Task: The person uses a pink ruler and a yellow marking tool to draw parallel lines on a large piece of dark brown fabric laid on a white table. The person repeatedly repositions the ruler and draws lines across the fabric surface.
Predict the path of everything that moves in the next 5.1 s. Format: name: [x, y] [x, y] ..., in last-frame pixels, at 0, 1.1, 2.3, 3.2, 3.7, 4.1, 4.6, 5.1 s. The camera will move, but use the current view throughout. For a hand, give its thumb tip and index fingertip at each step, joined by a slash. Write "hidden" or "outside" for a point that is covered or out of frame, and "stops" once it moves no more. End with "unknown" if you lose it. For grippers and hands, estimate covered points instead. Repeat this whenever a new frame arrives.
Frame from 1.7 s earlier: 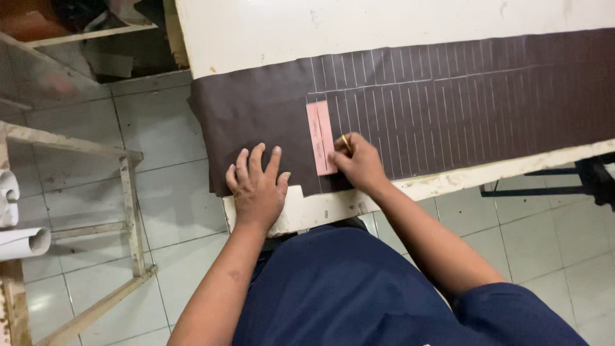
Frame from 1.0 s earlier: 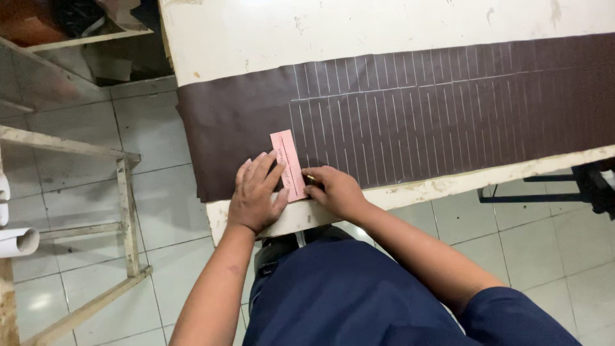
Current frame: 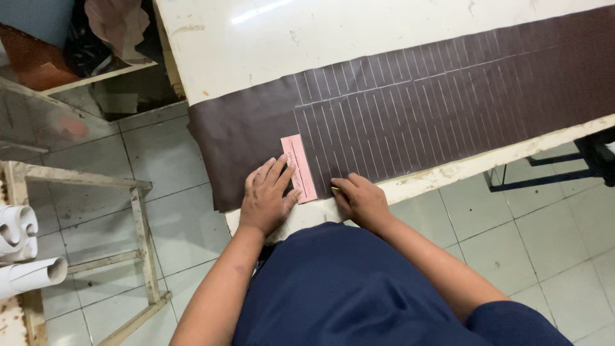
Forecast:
thin yellow marking tool: [336, 189] [338, 192] [339, 193] [343, 184] [334, 205] [341, 187] [338, 197] [334, 199]
right hand: [335, 192]/[335, 181] [338, 191]/[337, 182] [338, 192]/[337, 183] [341, 185]/[338, 183] [340, 193]/[334, 200] [342, 187]/[329, 189] [333, 200]/[328, 196] [332, 202]/[330, 196]

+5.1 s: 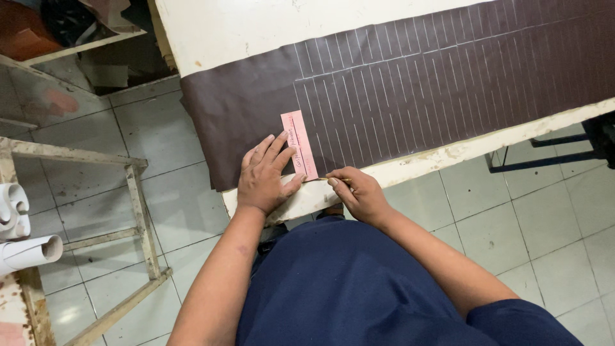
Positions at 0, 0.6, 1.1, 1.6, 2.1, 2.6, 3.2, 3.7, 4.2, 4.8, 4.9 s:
thin yellow marking tool: [334, 179] [323, 183] [323, 156] [314, 157] [315, 182] [320, 122] [308, 134] [340, 133] [332, 141] [334, 156] [332, 154]
right hand: [332, 182]/[330, 176] [324, 190]/[317, 181] [319, 160]/[313, 149] [311, 163]/[306, 151] [315, 190]/[312, 182] [312, 123]/[308, 116] [302, 141]/[303, 136] [330, 122]/[330, 138] [331, 145]/[321, 146] [329, 160]/[321, 158] [331, 156]/[322, 158]

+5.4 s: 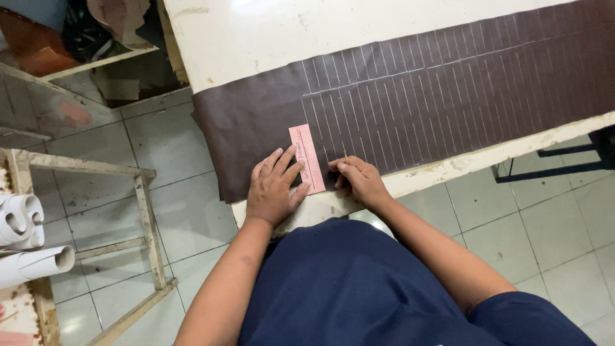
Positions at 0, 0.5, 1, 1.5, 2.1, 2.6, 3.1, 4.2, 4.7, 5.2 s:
pink rectangular ruler: [307, 160] [312, 162] [309, 168] [306, 171] [285, 150] [282, 126] [286, 133] [335, 196] stops
thin yellow marking tool: [346, 161] [355, 161] [357, 163] [344, 151] [345, 152] [342, 151] [342, 155] [366, 212] [357, 211] [355, 213]
left hand: [306, 185]/[301, 164] [313, 189]/[308, 165] [311, 194]/[308, 168] [312, 211]/[305, 174] [290, 183]/[282, 152] [284, 156]/[281, 129] [285, 168]/[282, 134] [297, 191]/[296, 171] [299, 202]/[304, 190] [298, 203]/[304, 190]
right hand: [342, 163]/[330, 166] [345, 158]/[335, 164] [352, 159]/[338, 168] [345, 156]/[332, 152] [341, 158]/[332, 153] [338, 157]/[330, 152] [339, 163]/[330, 157] [352, 215]/[353, 217] [347, 214]/[348, 216] [345, 217]/[346, 219]

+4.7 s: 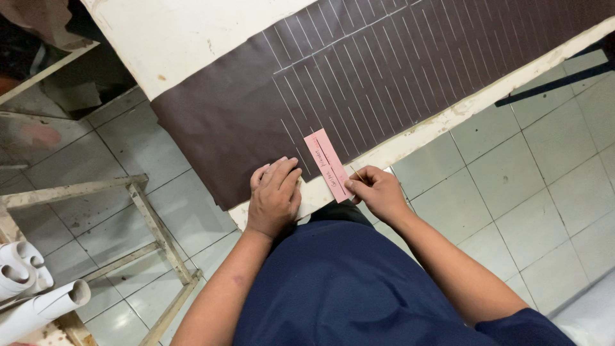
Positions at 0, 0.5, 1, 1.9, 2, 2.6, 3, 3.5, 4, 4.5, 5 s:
pink rectangular ruler: [329, 166] [328, 169] [326, 172] [323, 174] [323, 174] [324, 172] [325, 173] [325, 173] [326, 173] [325, 176] [312, 128]
thin yellow marking tool: [358, 177] [357, 179] [353, 182] [353, 182] [353, 182] [342, 137] [322, 138] [324, 138] [327, 138] [343, 169] [325, 115]
left hand: [297, 183]/[299, 170] [297, 184]/[300, 170] [300, 184]/[302, 170] [308, 188]/[308, 166] [307, 188]/[309, 167] [307, 186]/[309, 164] [308, 186]/[309, 164] [308, 187]/[309, 166] [309, 187]/[309, 164] [308, 185]/[310, 165] [303, 177]/[302, 157]
right hand: [349, 182]/[350, 184] [347, 186]/[349, 187] [345, 189]/[347, 192] [343, 189]/[345, 192] [343, 190]/[344, 192] [335, 139]/[326, 139] [315, 142]/[310, 137] [316, 140]/[313, 138] [322, 139]/[317, 137] [335, 176]/[337, 173] [319, 123]/[322, 122]

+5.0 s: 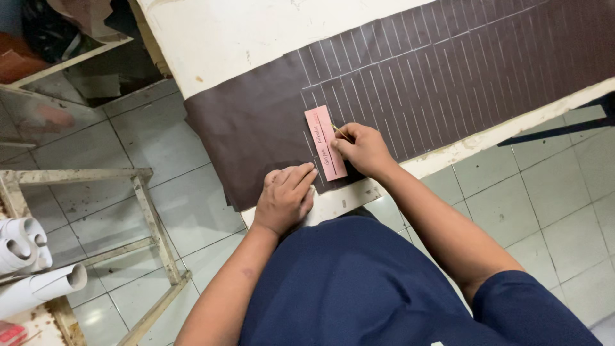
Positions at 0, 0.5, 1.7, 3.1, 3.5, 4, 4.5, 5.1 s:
pink rectangular ruler: [326, 143] [324, 152] [296, 165] stops
thin yellow marking tool: [340, 133] [339, 140] [343, 144] stops
left hand: [312, 189]/[315, 170] [312, 192]/[316, 171] [295, 175]/[283, 153] stops
right hand: [334, 140]/[336, 139] [332, 150]/[335, 148] [341, 152]/[335, 151] [336, 153]/[331, 151] stops

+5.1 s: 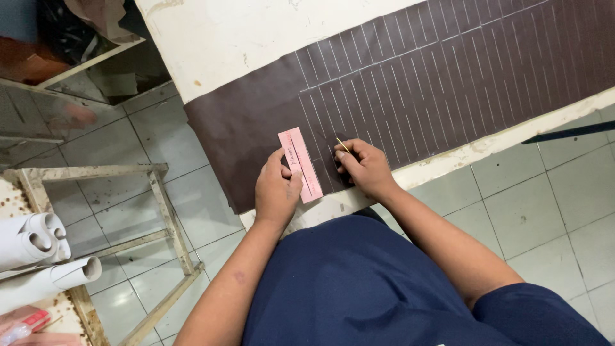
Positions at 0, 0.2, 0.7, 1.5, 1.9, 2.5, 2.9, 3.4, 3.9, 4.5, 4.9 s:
pink rectangular ruler: [301, 165] [301, 166] [301, 166] [301, 165] [302, 166] [304, 167] [305, 168] [300, 162] [300, 146] stops
thin yellow marking tool: [344, 147] [343, 147] [344, 146] [348, 140] [348, 143] [326, 126] [327, 124] [365, 136] [336, 162] [334, 162] [357, 157]
left hand: [297, 176]/[284, 149] [298, 177]/[285, 150] [297, 177]/[284, 150] [299, 176]/[286, 150] [299, 177]/[285, 150] [301, 177]/[288, 152] [302, 177]/[289, 153] [296, 173]/[278, 147] [297, 154]/[285, 133] [308, 183]/[283, 120] [306, 191]/[282, 116]
right hand: [340, 154]/[336, 151] [340, 154]/[336, 151] [342, 153]/[336, 151] [345, 145]/[336, 147] [347, 134]/[335, 141] [323, 129]/[317, 123] [323, 126]/[317, 123] [358, 142]/[345, 137] [323, 171]/[322, 164] [320, 171]/[316, 166] [346, 162]/[340, 158]

